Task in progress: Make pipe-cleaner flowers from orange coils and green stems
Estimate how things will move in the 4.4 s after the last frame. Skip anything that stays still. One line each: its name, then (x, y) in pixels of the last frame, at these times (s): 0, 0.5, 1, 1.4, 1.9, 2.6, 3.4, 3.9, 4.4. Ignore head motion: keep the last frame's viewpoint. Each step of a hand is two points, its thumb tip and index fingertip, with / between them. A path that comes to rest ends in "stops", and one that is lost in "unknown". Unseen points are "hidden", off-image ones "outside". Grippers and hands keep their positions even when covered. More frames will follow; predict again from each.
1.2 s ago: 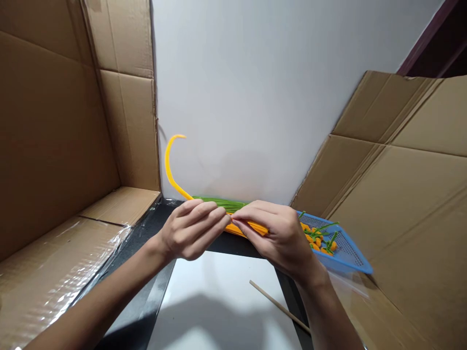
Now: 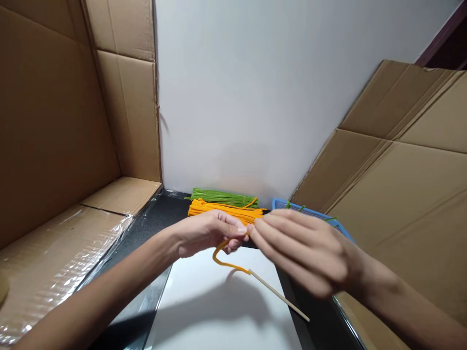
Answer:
long orange pipe cleaner: (244, 235) (252, 220) (261, 242) (283, 264) (357, 340) (321, 308) (301, 259) (237, 215) (284, 272)
thin wooden stick: (279, 295) (279, 295) (279, 295) (279, 295) (279, 295) (279, 191) (259, 190) (266, 219) (275, 258)
left hand: (249, 233)/(240, 244) (232, 211)/(223, 219) (223, 229)/(209, 235) (229, 237)/(221, 243) (261, 259)/(257, 260) (250, 213)/(241, 201) (225, 202)/(230, 205) (232, 214)/(233, 216) (237, 228)/(242, 230)
right hand: (263, 248)/(250, 238) (274, 224)/(277, 240) (291, 250)/(297, 266) (322, 276)/(323, 276) (265, 259)/(253, 251) (263, 206)/(255, 207) (244, 207)/(232, 208) (239, 206)/(236, 212) (239, 223)/(243, 232)

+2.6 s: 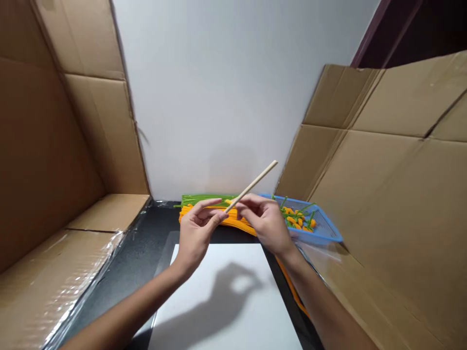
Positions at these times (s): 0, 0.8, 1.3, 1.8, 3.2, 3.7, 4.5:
long orange pipe cleaner: (288, 280) (271, 243) (219, 214) (255, 256) (278, 250) (211, 210) (203, 203)
thin wooden stick: (250, 188) (232, 189) (239, 214) (248, 245) (223, 202) (250, 223) (226, 199)
left hand: (227, 211)/(221, 201) (206, 204)/(211, 206) (214, 214)/(215, 216) (215, 226)/(219, 227) (202, 199)/(201, 203) (208, 207)/(208, 209) (197, 194)/(196, 196)
right hand: (237, 203)/(232, 205) (221, 206)/(212, 209) (220, 206)/(218, 212) (216, 221)/(222, 228) (212, 212)/(206, 217) (211, 210)/(213, 227) (204, 215)/(200, 223)

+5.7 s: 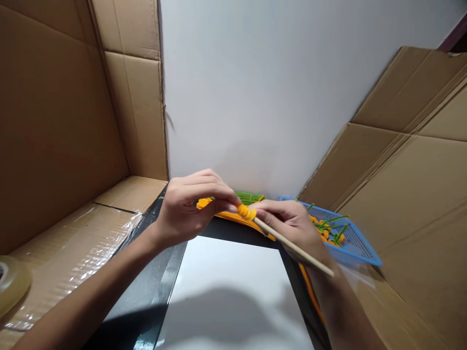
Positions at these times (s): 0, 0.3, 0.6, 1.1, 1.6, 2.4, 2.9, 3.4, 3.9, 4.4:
long orange pipe cleaner: (247, 212) (240, 199) (254, 225) (247, 214) (241, 206) (242, 201) (254, 211) (240, 193) (248, 213) (244, 206)
thin wooden stick: (281, 239) (256, 203) (288, 253) (259, 235) (252, 214) (257, 211) (288, 231) (253, 195) (263, 224) (256, 214)
left hand: (239, 204)/(241, 209) (231, 192)/(235, 197) (243, 213)/(244, 216) (233, 203)/(235, 211) (230, 195)/(234, 203) (226, 189)/(229, 195) (240, 198)/(237, 202) (223, 182)/(225, 188) (229, 198)/(230, 202) (225, 193)/(225, 197)
right hand: (248, 209)/(243, 224) (246, 210)/(242, 222) (257, 215)/(256, 229) (259, 206)/(254, 214) (251, 211)/(250, 222) (267, 202)/(262, 211) (261, 203)/(266, 212) (253, 206)/(254, 211) (261, 211)/(264, 215) (253, 220)/(265, 218)

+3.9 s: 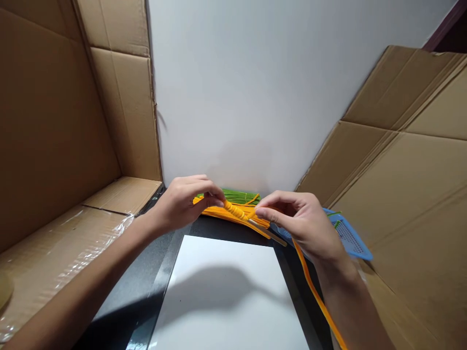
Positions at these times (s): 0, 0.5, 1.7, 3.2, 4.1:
long orange pipe cleaner: (239, 212) (235, 205) (233, 199) stops
thin wooden stick: (255, 224) (248, 213) (247, 207) (250, 209) (251, 209)
left hand: (221, 198)/(222, 202) (216, 193)/(217, 196) stops
right hand: (252, 210)/(255, 214) (244, 220)/(256, 217) (255, 210)/(253, 212) (253, 204)/(250, 205) (257, 204)/(251, 206)

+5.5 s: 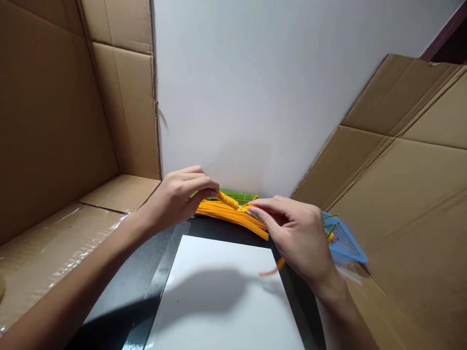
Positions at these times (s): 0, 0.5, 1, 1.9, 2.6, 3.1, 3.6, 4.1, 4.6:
long orange pipe cleaner: (232, 202) (242, 197) (238, 193) (238, 203) (242, 205) (243, 205) (244, 205) (241, 208) (250, 214)
thin wooden stick: (248, 213) (270, 208) (254, 196) (246, 203) (247, 206) (248, 206) (249, 206) (245, 208) (270, 223)
left hand: (215, 187)/(220, 195) (222, 185)/(219, 190) (218, 184)/(223, 190) (221, 200)/(226, 203) (214, 201)/(232, 202) (224, 203)/(231, 202) (228, 202)/(236, 202) (226, 203)/(233, 203) (222, 206)/(241, 208)
right hand: (254, 205)/(247, 208) (245, 202)/(237, 213) (250, 207)/(243, 212) (249, 208)/(245, 215) (251, 213)/(246, 218) (252, 211)/(248, 219) (255, 208)/(251, 218) (247, 206)/(248, 217) (257, 208)/(259, 212)

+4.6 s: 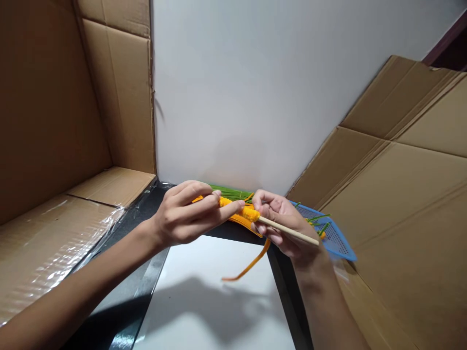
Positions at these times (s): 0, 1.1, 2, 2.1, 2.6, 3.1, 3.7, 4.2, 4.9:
long orange pipe cleaner: (248, 212) (246, 216) (235, 205) (236, 205) (234, 219) (247, 198) (236, 203) (240, 210) (238, 194)
thin wooden stick: (269, 222) (259, 225) (243, 209) (246, 208) (245, 226) (266, 196) (244, 206) (256, 221) (255, 197)
left hand: (220, 202)/(239, 205) (220, 202)/(237, 204) (205, 200)/(216, 206) (205, 201)/(216, 207) (208, 208)/(223, 218) (225, 194)/(238, 196) (206, 194)/(220, 200) (215, 194)/(229, 201) (219, 186)/(226, 189)
right hand: (255, 206)/(257, 210) (251, 208)/(252, 215) (253, 197)/(249, 202) (253, 202)/(251, 205) (244, 211)/(243, 217) (254, 194)/(253, 201) (250, 205)/(243, 212) (249, 210)/(251, 209) (250, 195)/(252, 196)

